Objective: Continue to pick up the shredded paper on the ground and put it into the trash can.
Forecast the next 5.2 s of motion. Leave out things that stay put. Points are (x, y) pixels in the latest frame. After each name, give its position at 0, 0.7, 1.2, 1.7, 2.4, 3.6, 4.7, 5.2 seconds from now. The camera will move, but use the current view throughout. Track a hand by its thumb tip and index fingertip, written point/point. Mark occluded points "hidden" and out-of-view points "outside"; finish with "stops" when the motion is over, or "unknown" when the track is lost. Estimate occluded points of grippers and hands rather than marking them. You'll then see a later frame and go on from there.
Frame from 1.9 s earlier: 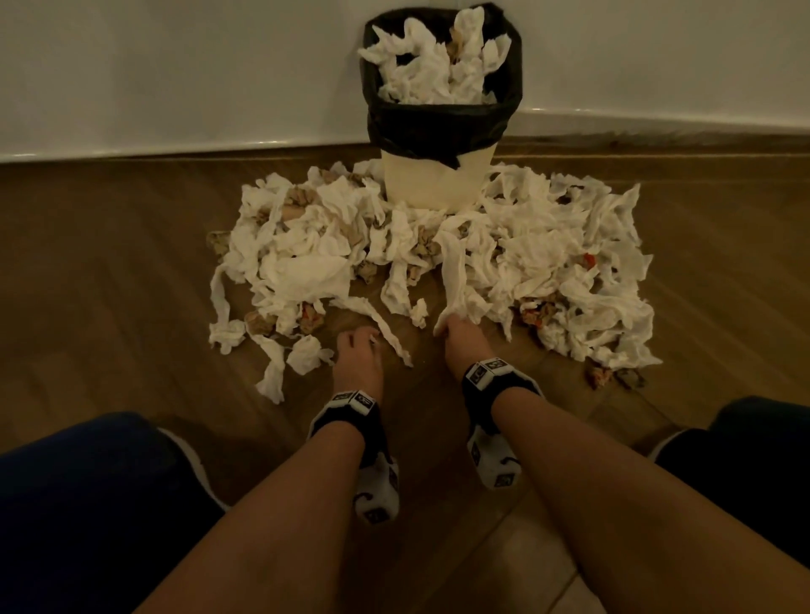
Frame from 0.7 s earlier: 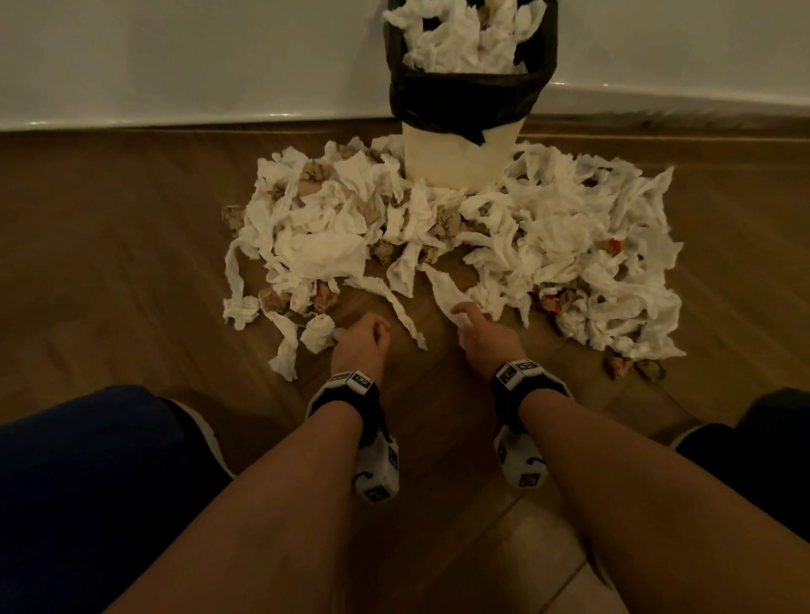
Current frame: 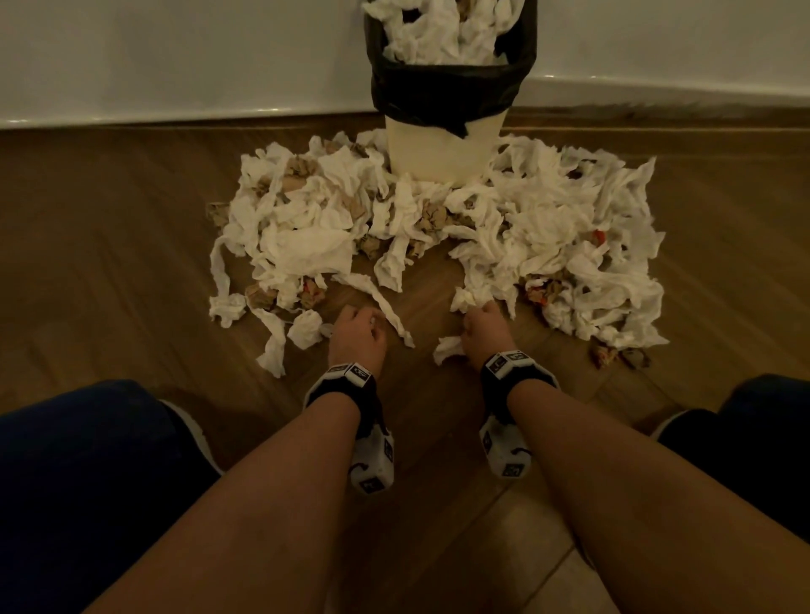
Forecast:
wide white tissue strip: (448, 348) (465, 296) (465, 296) (465, 296) (465, 296) (442, 322) (455, 357) (459, 353)
thin twisted white tissue strip: (381, 301) (381, 301) (381, 301) (381, 301) (381, 301) (395, 319) (392, 305) (388, 311)
small brown paper scrap: (375, 324) (385, 177) outside hidden hidden hidden hidden hidden
left hand: (374, 323)/(380, 315) (378, 232)/(374, 281) outside outside (441, 69)/(443, 49) (401, 325)/(387, 291) (375, 314)/(377, 304) (369, 317)/(372, 303)
right hand: (470, 330)/(467, 332) (503, 234)/(509, 256) outside outside (465, 43)/(459, 32) (447, 329)/(438, 311) (435, 356)/(432, 351) (463, 352)/(456, 350)

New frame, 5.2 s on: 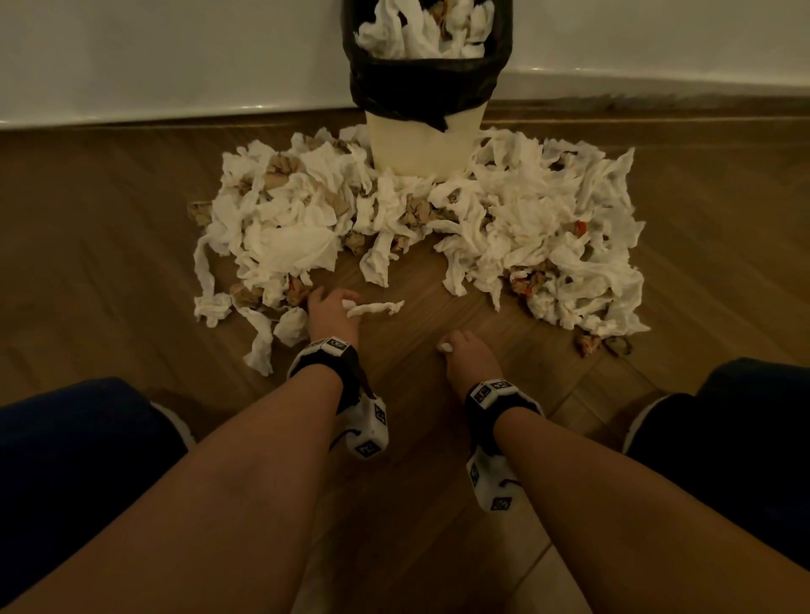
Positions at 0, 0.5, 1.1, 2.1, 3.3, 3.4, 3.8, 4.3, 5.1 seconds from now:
wide white tissue strip: (444, 347) (520, 229) hidden hidden hidden hidden hidden hidden hidden
thin twisted white tissue strip: (373, 308) (376, 217) outside hidden hidden hidden hidden hidden hidden
small white tissue wad: (291, 327) (291, 327) (291, 327) (291, 327) (277, 343) (276, 345) (251, 338) (215, 352) (226, 354)
short white tissue strip: (258, 342) hidden hidden hidden (245, 330) (248, 335) hidden hidden hidden
left hand: (355, 314)/(357, 300) (355, 223)/(364, 220) outside (346, 61)/(352, 50) (282, 353)/(272, 347) (273, 364)/(274, 354) (253, 334)/(256, 348) (222, 373)/(219, 350) (227, 367)/(224, 353)
right hand: (449, 346)/(442, 344) (506, 233)/(504, 240) outside (503, 72)/(502, 48) (364, 297)/(356, 293) (357, 300)/(350, 298) (309, 310)/(298, 290) (291, 317)/(289, 268) (296, 315)/(280, 289)

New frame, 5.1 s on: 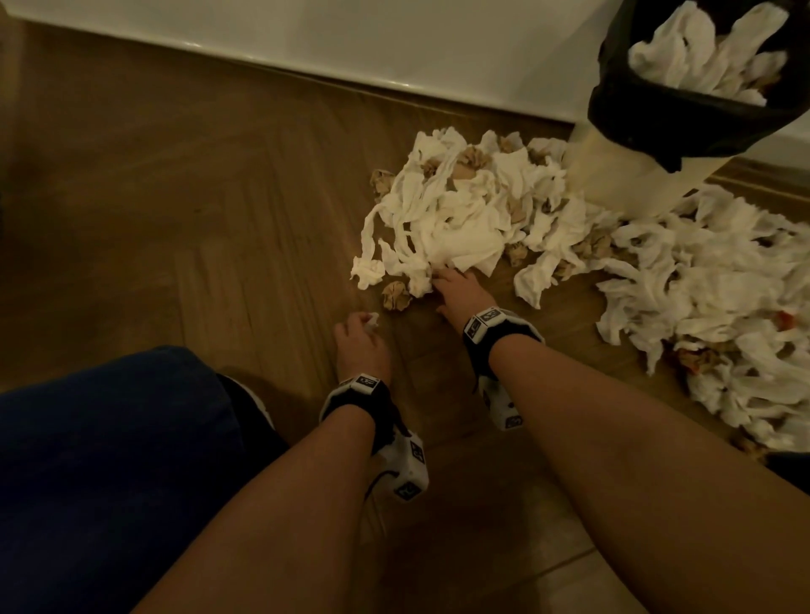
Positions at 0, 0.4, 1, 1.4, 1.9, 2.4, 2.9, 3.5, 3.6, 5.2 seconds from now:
small white tissue wad: (371, 319) (385, 315) (437, 297) (470, 311) stops
short white tissue strip: hidden hidden hidden (455, 267) (518, 198) (622, 83) outside outside outside hidden
large flat white tissue: (466, 246) (482, 256) (510, 270) (552, 287) (698, 268) outside outside outside outside (669, 69)
reddish-brown crumpled paper: hidden hidden (499, 306) (580, 308) (750, 313) hidden hidden outside outside hidden
brown crumpled paper ball: (396, 295) (396, 295) (401, 290) (418, 249) hidden hidden hidden hidden hidden hidden
left hand: (370, 332)/(368, 318) (381, 325)/(380, 315) (435, 325)/(430, 294) (438, 300)/(439, 252) (534, 250)/(536, 196) (789, 150)/(806, 57) outside outside outside (691, 97)/(678, 91)
right hand: (439, 305)/(430, 275) (457, 303)/(468, 282) (502, 281)/(502, 287) (599, 273)/(583, 280) (757, 272)/(735, 267) outside outside outside outside (716, 87)/(699, 114)

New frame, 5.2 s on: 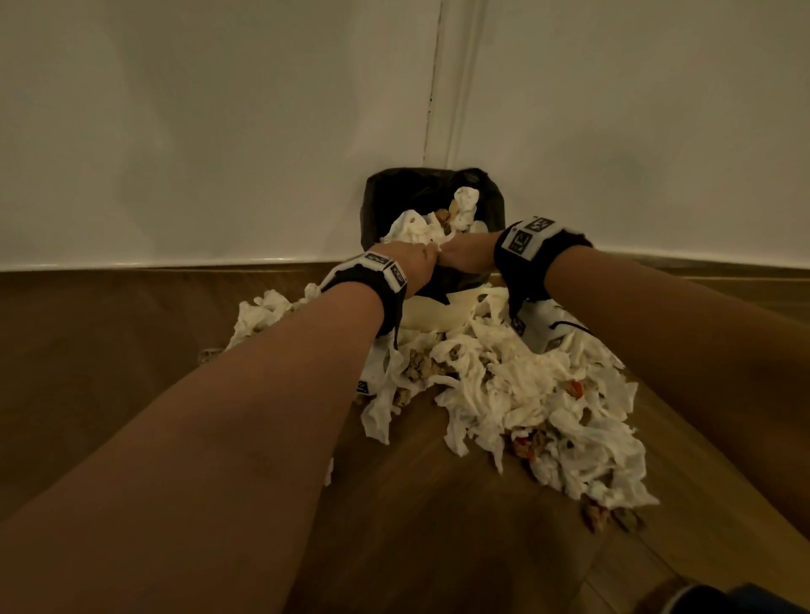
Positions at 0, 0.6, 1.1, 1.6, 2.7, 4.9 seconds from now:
curled brown paper scrap: hidden hidden hidden hidden (275, 454) (368, 178)
left hand: (428, 255)/(424, 246) (423, 248)/(423, 228) (422, 247)/(413, 240) (306, 395)/(312, 367) (249, 511)/(254, 480) (402, 220)/(378, 167)

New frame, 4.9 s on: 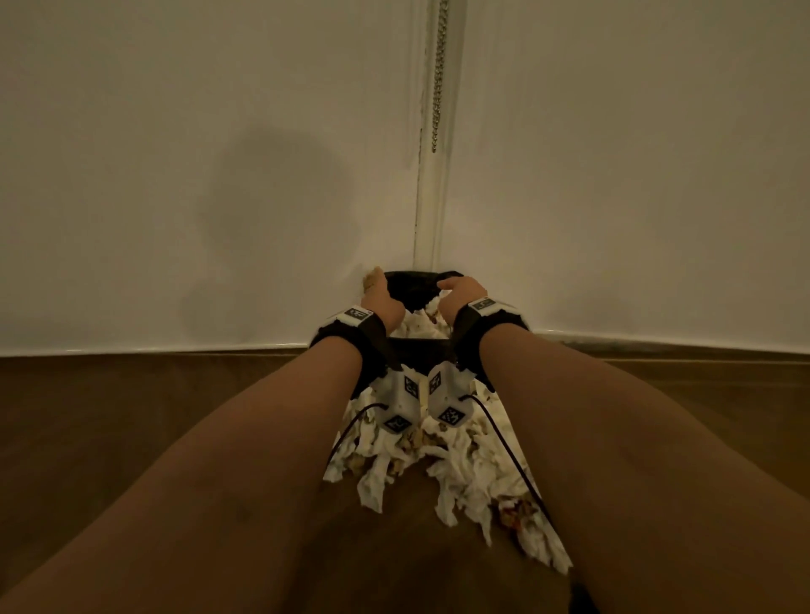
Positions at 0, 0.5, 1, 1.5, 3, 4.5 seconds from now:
curled brown paper scrap: (372, 279) (325, 357) stops
crumpled white tissue piece: (272, 502) (272, 502) (272, 502) (272, 502) (301, 486) (451, 295)
left hand: (393, 308)/(376, 270) (345, 383)/(349, 371) (235, 493)/(242, 480) (265, 526)/(262, 490) (197, 547)/(191, 540) (374, 275)/(381, 268)
right hand: (441, 303)/(441, 285) (444, 318)/(441, 304) (372, 404)/(366, 403) (300, 489)/(296, 493) (247, 527)/(238, 515) (463, 272)/(460, 264)

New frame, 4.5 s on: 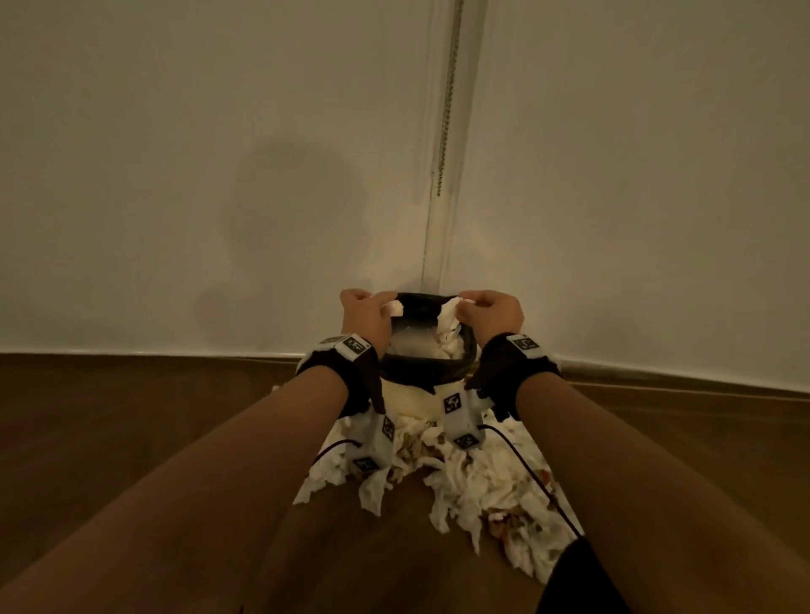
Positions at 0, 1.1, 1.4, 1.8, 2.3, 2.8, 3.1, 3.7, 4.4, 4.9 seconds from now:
crumpled white tissue piece: (451, 322) (428, 345) (395, 340) (409, 340) (409, 340) hidden hidden hidden hidden hidden
long white tissue strip with bunched end: hidden hidden hidden hidden (224, 492) (220, 513) (228, 529) (287, 433) (353, 328) (446, 313)
left hand: (382, 304)/(389, 297) (401, 340)/(406, 322) (342, 338)/(354, 317) (236, 462)/(244, 458) (240, 555)/(241, 532) (215, 544)/(220, 540) (217, 551)/(216, 532) (235, 507)/(235, 500) (323, 379)/(315, 381) (376, 339)/(382, 322)
right hand: (461, 304)/(459, 297) (443, 346)/(446, 340) (400, 327)/(393, 320) (294, 404)/(288, 401) (233, 479)/(238, 478) (227, 502)/(225, 483) (238, 498)/(241, 487) (246, 472)/(259, 456) (355, 335)/(353, 336) (452, 324)/(455, 320)

